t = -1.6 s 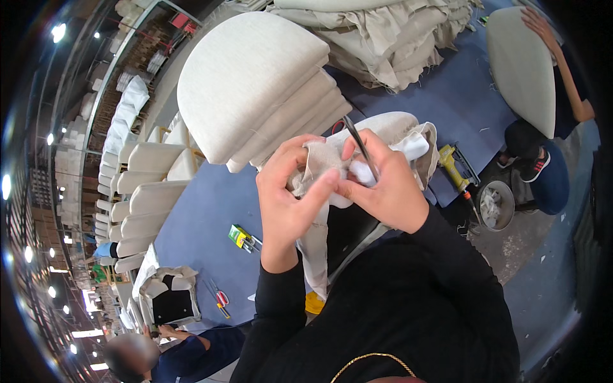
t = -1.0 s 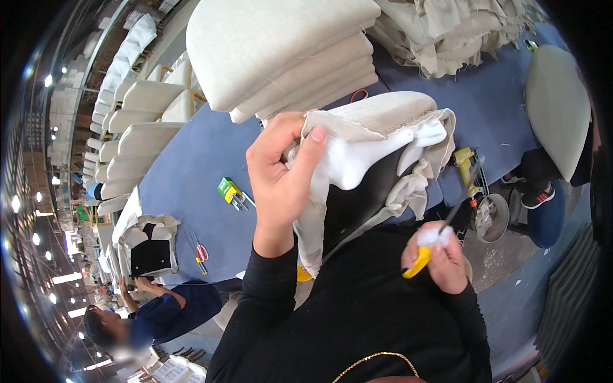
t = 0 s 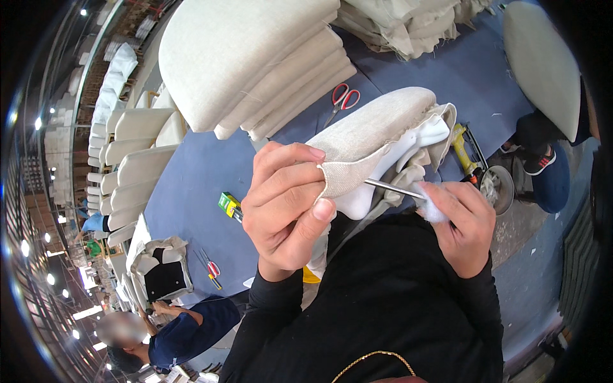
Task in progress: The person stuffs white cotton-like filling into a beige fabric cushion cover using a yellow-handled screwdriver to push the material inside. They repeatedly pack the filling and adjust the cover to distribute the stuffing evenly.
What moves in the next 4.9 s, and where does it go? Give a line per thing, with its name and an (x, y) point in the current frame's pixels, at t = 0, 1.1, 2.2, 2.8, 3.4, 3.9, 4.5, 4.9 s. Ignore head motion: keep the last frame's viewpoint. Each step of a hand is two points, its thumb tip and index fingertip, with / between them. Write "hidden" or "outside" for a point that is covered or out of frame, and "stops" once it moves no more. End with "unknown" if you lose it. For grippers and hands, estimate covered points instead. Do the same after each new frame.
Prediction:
beige fabric-covered seat cushion: (374, 153) (375, 157) (372, 176) (392, 220) (389, 228) (402, 233) (392, 205) (398, 181)
yellow-handled screwdriver: (414, 194) (419, 194) (432, 213) hidden hidden hidden (498, 200) (486, 147)
wad of white cotton filling: (433, 205) (441, 205) (451, 218) (485, 255) (488, 254) (497, 276) (506, 206) (490, 126)
left hand: (333, 204)/(327, 186) (344, 198)/(341, 183) (362, 264)/(361, 244) (375, 299)/(391, 183) (369, 294)/(386, 189) (390, 312)/(410, 203) (375, 245)/(344, 180) (387, 218)/(351, 169)
right hand: (433, 207)/(425, 183) (440, 205)/(433, 186) (448, 218)/(444, 200) (469, 259)/(479, 236) (477, 258)/(480, 237) (483, 277)/(492, 257) (494, 212)/(497, 205) (488, 126)/(461, 117)

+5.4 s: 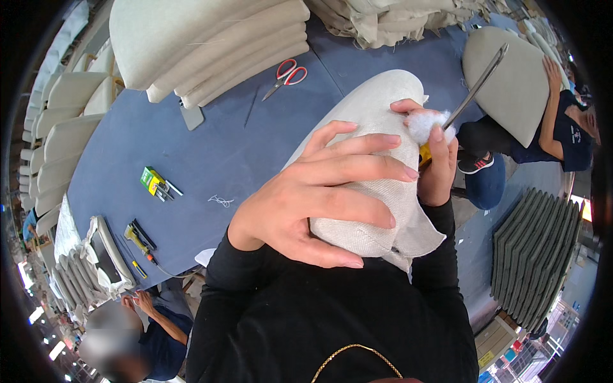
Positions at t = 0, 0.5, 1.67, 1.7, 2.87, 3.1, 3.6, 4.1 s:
beige fabric-covered seat cushion: (369, 172) (368, 167) (374, 155) (377, 155) (347, 202) stops
yellow-handled screwdriver: (445, 127) (448, 124) (444, 105) (447, 105) (430, 39) (413, 56) (329, 51) (333, 42)
wad of white cotton filling: (428, 126) (432, 123) (429, 97) (432, 97) (443, 67) (408, 44) (398, 50) (409, 49)
left hand: (356, 265)/(383, 219) (359, 256)/(384, 202) (375, 219)/(426, 149) (381, 217)/(430, 142) (378, 174)/(408, 134) (412, 34)/(404, 31) (341, 0)/(372, 24) (373, 51)/(364, 52)
right hand: (437, 128)/(405, 116) (439, 126)/(409, 115) (431, 99)/(406, 85) (434, 97)/(408, 82) (442, 70)/(424, 70) (396, 40)/(380, 50) (403, 49)/(379, 40) (425, 44)/(397, 40)

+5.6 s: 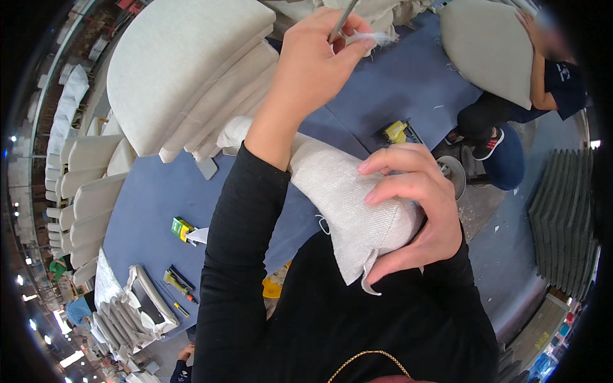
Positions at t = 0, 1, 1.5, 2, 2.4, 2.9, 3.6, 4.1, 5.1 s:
beige fabric-covered seat cushion: (350, 196) (338, 150) (335, 138) (334, 131) (331, 128) (324, 149) (328, 168) (329, 177) (317, 192)
yellow-handled screwdriver: (337, 29) (326, 195) (354, 158) (357, 146) (345, 146) (321, 204) (320, 227) (310, 236) (279, 236)
wad of white cotton filling: hidden hidden hidden hidden hidden hidden hidden (405, 187) (394, 202)
small tuft of white filling: (372, 39) (382, 180) hidden hidden hidden hidden hidden hidden hidden
left hand: (368, 42)/(361, 33) (360, 181)/(356, 162) (344, 170)/(348, 150) (353, 159)/(356, 141) (338, 156)/(337, 156) (316, 216)/(309, 214) (311, 238)/(309, 226) (300, 247)/(299, 234) (296, 260)/(300, 247)
right hand: (366, 272)/(376, 199) (389, 126)/(405, 133) (380, 100)/(386, 86) (390, 106)/(390, 97) (391, 114)/(384, 102) (384, 217)/(373, 149) (368, 248)/(360, 185) (360, 258)/(365, 174) (350, 270)/(364, 179)

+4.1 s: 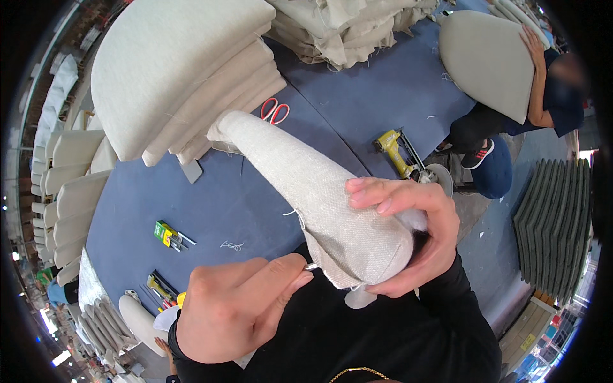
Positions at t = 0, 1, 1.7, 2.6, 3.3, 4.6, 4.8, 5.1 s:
beige fabric-covered seat cushion: (326, 196) (310, 212) (305, 216) (317, 202) (326, 187) (330, 189) (312, 225) (305, 257)
yellow-handled screwdriver: (310, 267) (276, 267) hidden (295, 301) (320, 243) (210, 260) (141, 239) (247, 45)
wad of white cotton filling: (414, 219) (401, 233) (377, 232) hidden (428, 216) (414, 204) (389, 196) hidden
left hand: (299, 278)/(299, 266) (296, 292)/(300, 279) (288, 294)/(286, 287) (284, 304)/(279, 296) (311, 254)/(306, 250) (207, 262)/(216, 263) (110, 224)/(138, 219) (256, 66)/(264, 77)
right hand: (361, 286)/(376, 208) (350, 298)/(374, 213) (350, 303)/(360, 246) (366, 276)/(377, 220) (375, 261)/(389, 199) (358, 245)/(379, 171) (355, 206)/(356, 166) (360, 243)/(354, 226)

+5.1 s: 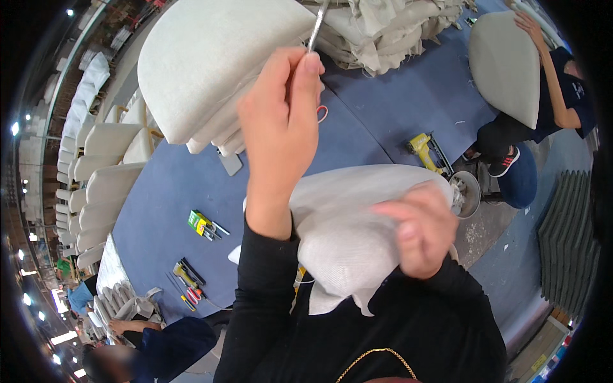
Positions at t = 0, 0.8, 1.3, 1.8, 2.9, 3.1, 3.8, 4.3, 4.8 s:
beige fabric-covered seat cushion: (350, 225) (419, 197) (408, 182) (395, 188) (385, 189) (384, 191) (318, 139) (310, 140) (332, 167)
yellow-handled screwdriver: (312, 43) (438, 87) (425, 77) (414, 79) (440, 83) (425, 62) (339, 32) (345, 35) (390, 59)
left hand: (321, 59)/(324, 69) (424, 235)/(446, 194) (403, 235)/(407, 192) (396, 249)/(422, 199) (401, 245)/(386, 164) (377, 182)/(379, 129) (316, 108)/(279, 92) (310, 110)/(263, 82) (324, 144)/(331, 117)
right hand: (398, 214)/(394, 198) (419, 94)/(408, 98) (406, 87)/(396, 91) (393, 88)/(385, 92) (424, 85)/(410, 91) (409, 65)/(396, 73) (323, 41)/(336, 52) (329, 42)/(342, 51) (370, 67)/(372, 71)

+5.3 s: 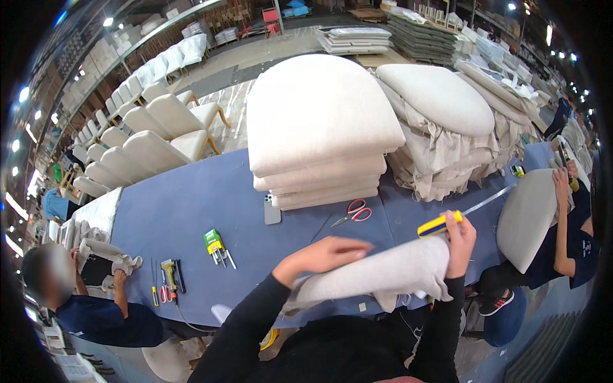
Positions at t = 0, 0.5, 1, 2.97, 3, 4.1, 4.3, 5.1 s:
beige fabric-covered seat cushion: (374, 273) (396, 281) (383, 287) (372, 310) (372, 310) (427, 263) (428, 267) hidden
yellow-handled screwdriver: (461, 214) (496, 271) (466, 294) (356, 201) (361, 200) (372, 184) (398, 196) hidden
left hand: (357, 258)/(364, 248) (331, 287)/(332, 274) (331, 279)/(347, 245) (381, 213)/(377, 212) (381, 212)/(378, 211) (393, 197)/(388, 189) (404, 217)/(401, 197) unknown
right hand: (450, 215)/(444, 219) (492, 264)/(482, 264) (461, 294)/(463, 293) (450, 230)/(448, 224) (454, 236)/(452, 227) (428, 279)/(443, 263) (429, 329)/(431, 325) (357, 382)/(376, 378)

